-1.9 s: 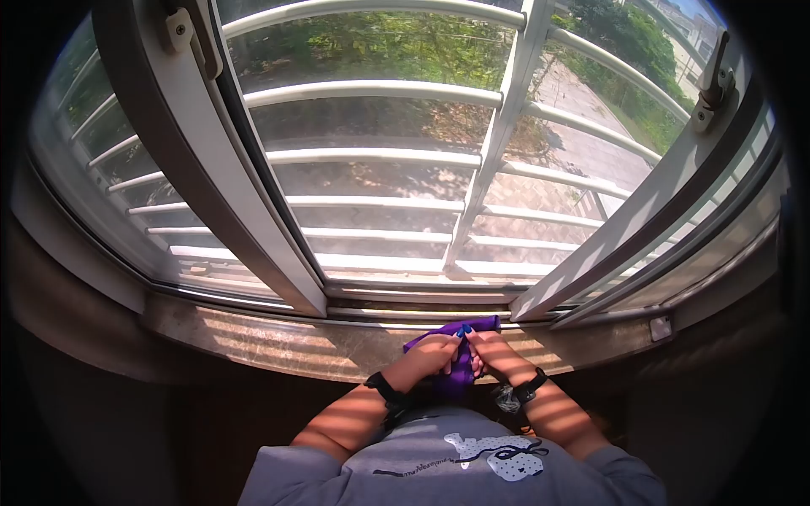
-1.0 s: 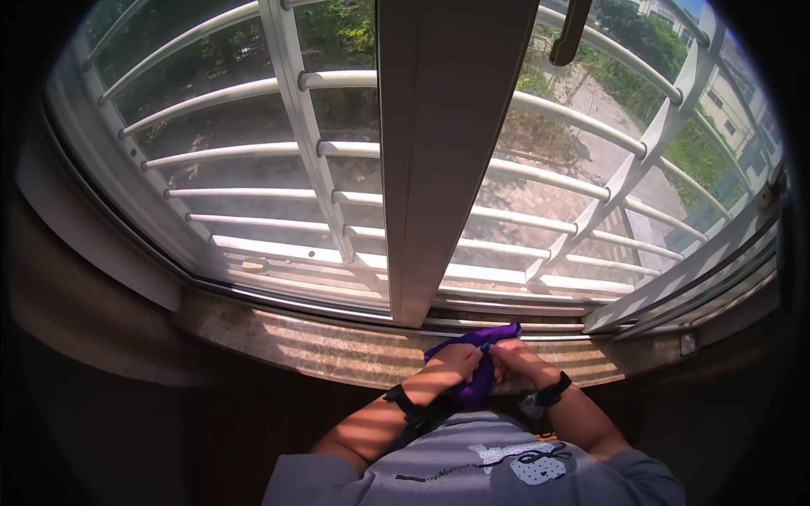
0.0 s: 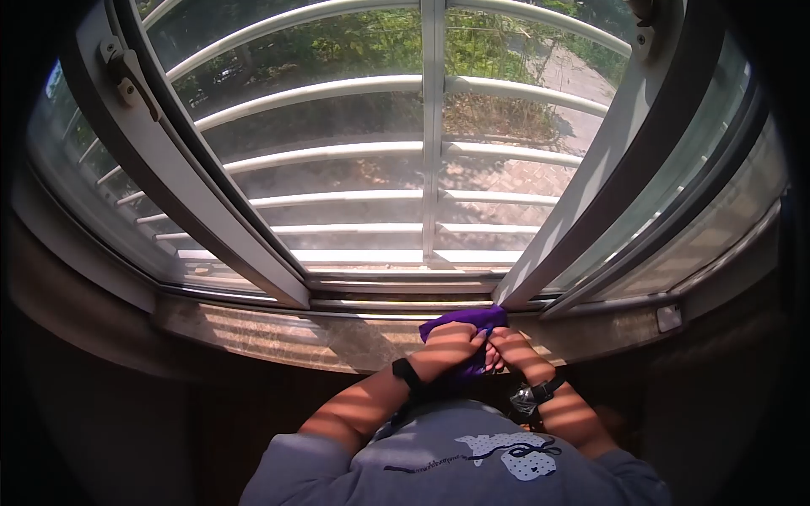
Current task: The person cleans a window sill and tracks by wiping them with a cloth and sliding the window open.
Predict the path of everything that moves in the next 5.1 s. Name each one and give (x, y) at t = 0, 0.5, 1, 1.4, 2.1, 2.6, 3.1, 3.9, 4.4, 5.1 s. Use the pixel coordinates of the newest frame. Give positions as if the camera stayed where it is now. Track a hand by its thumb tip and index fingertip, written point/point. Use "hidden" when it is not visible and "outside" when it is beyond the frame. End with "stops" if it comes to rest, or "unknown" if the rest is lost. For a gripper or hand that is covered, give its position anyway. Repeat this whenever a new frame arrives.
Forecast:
purple cloth: (466, 336) (437, 342) (431, 341) (520, 352) (573, 354) (555, 349) (547, 354) (538, 350) (535, 348) (496, 343)
white-framed sliding glass window sash: (668, 158) (668, 158) (668, 158) (668, 158) (668, 158) (668, 158) (618, 100) (611, 123) (612, 103) (529, 72)
left hand: (485, 333)/(470, 343) (441, 332)/(431, 342) (433, 335)/(420, 349) (531, 345)/(519, 358) (580, 330)/(566, 352) (556, 341)/(541, 348) (599, 330)/(616, 318) (578, 257)/(599, 256) (558, 262)/(591, 266) (391, 261)/(387, 249)
right hand: (487, 332)/(486, 346) (449, 326)/(453, 344) (443, 334)/(442, 350) (532, 342)/(530, 359) (582, 337)/(581, 354) (555, 335)/(560, 356) (555, 337)/(558, 355) (553, 336)/(560, 351) (553, 339)/(554, 347) (514, 330)/(515, 344)

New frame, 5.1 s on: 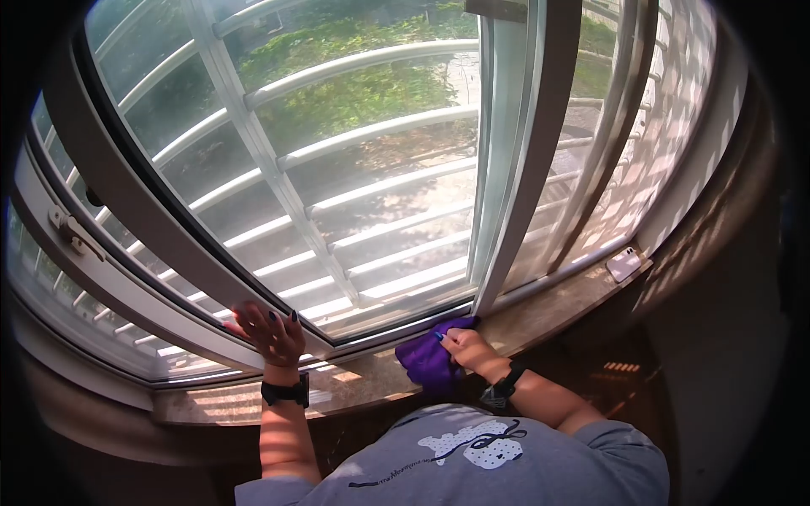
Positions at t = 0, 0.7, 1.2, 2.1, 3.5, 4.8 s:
purple cloth: (430, 355) (336, 307) (228, 306) (191, 235) (310, 298) (407, 362)
white-framed sliding glass window sash: (323, 133) (274, 174) (263, 165) stops
left hand: (292, 317)/(274, 311) (260, 338)/(235, 331) (408, 363)/(411, 341) (85, 225)/(128, 174) (297, 242)/(315, 260) (379, 356)/(375, 358)
right hand: (442, 339)/(450, 351) (344, 280)/(368, 295) (222, 273)/(249, 284) (169, 139)/(197, 151) (301, 249)/(325, 264) (434, 346)/(426, 339)

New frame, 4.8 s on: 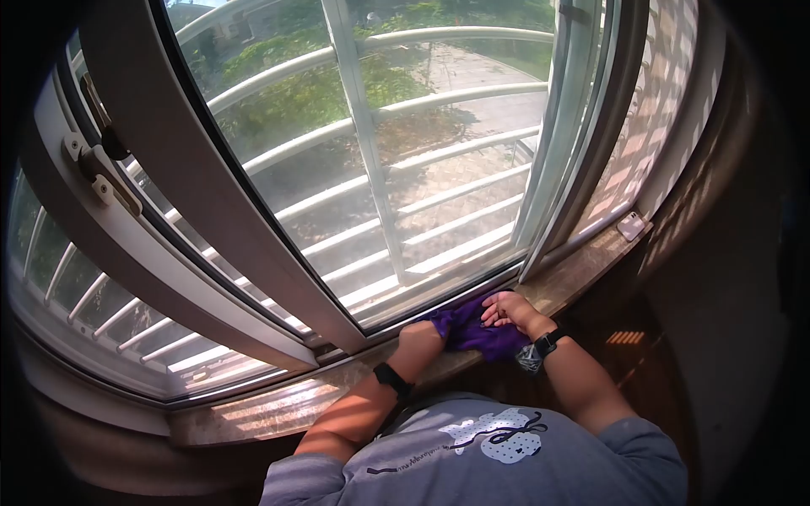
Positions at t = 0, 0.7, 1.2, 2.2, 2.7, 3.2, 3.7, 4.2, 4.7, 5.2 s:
purple cloth: (472, 328) (439, 345) (498, 330) (380, 379) (367, 388) (464, 348) (540, 312) (565, 294) (559, 293) (548, 296)
left hand: (449, 323)/(441, 328) (447, 365)/(434, 373) (501, 327)/(482, 348) (372, 371)/(373, 396) (361, 386)/(357, 408) (466, 342)/(458, 363) (534, 314)/(531, 328) (546, 289)/(551, 304) (540, 288)/(548, 303) (530, 292)/(538, 306)
right hand: (494, 309)/(483, 305) (441, 334)/(438, 335) (493, 318)/(487, 313) (372, 367)/(370, 363) (369, 378)/(356, 371) (469, 335)/(458, 329) (530, 298)/(526, 297) (562, 278)/(555, 276) (550, 280)/(543, 278) (539, 286)/(531, 283)

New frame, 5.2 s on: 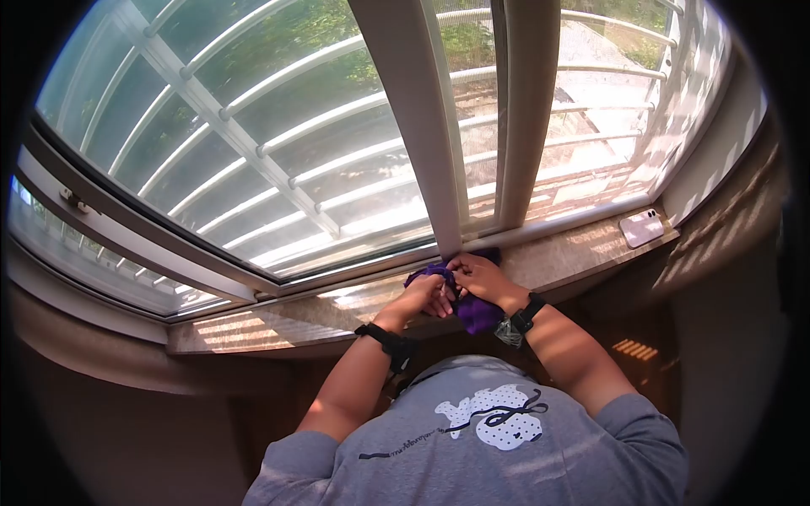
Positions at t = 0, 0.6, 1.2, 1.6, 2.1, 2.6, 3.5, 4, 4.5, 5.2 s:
purple cloth: (466, 291) (460, 294) (438, 301) (404, 303) (393, 303) (397, 304) (382, 305) (338, 317) (399, 304) (338, 313)
left hand: (441, 280)/(451, 299) (441, 281)/(448, 301) (423, 287)/(428, 313) (383, 288)/(390, 315) (376, 282)/(380, 306) (379, 285)/(381, 309) (361, 281)/(365, 307) (316, 290)/(324, 314) (387, 268)/(389, 300) (314, 280)/(325, 303)
right hand: (453, 275)/(448, 269) (453, 282)/(448, 268) (430, 290)/(427, 276) (393, 290)/(390, 283) (385, 285)/(382, 280) (390, 288)/(384, 281) (366, 291)/(367, 279) (319, 304)/(320, 295) (402, 274)/(399, 271) (337, 292)/(331, 289)

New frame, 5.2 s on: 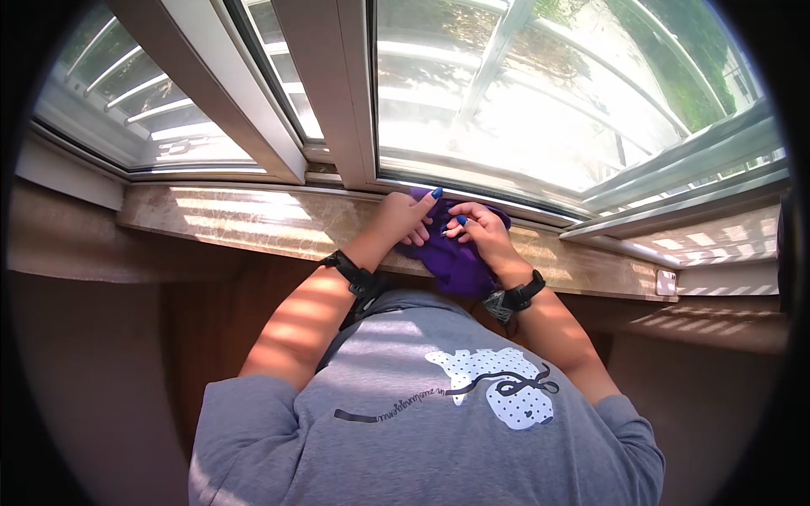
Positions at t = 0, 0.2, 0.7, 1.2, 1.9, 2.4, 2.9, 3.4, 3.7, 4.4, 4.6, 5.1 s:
purple cloth: (451, 247) (403, 235) (473, 242) (478, 249) (513, 256) (512, 258) (484, 258) stops
left hand: (435, 193)/(425, 224) (373, 189)/(366, 208) (466, 229)/(445, 219) (465, 233)/(452, 209) (503, 242)/(497, 231) (495, 245)/(489, 240) (458, 237)/(450, 242) (473, 231)/(466, 237) stops
right hand: (462, 221)/(451, 212) (408, 231)/(402, 219) (489, 236)/(487, 225) (515, 237)/(504, 223) (540, 242)/(532, 227) (534, 248)/(527, 233) (513, 254)/(509, 236) (514, 253)/(513, 238) (516, 255)/(515, 239) (522, 259)/(517, 240) stops

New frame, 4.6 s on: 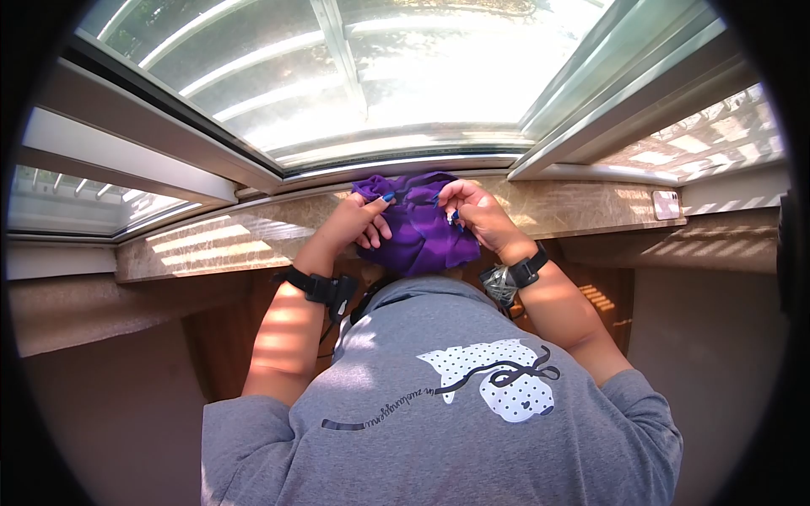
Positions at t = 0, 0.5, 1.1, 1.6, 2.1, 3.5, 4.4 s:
purple cloth: (415, 225) (416, 226) (423, 226) (418, 226) (372, 230) (385, 226) (387, 226)
left hand: (386, 199)/(393, 204) (387, 202)/(392, 206) (429, 225)/(419, 222) (421, 223)/(413, 226) (354, 223)/(352, 231) (374, 213)/(365, 224) (388, 224)/(373, 223)
right hand: (456, 214)/(441, 198) (458, 211)/(447, 195) (441, 215)/(437, 197) (430, 216)/(428, 199) (380, 228)/(381, 214) (410, 226)/(404, 215) (398, 220)/(396, 212)

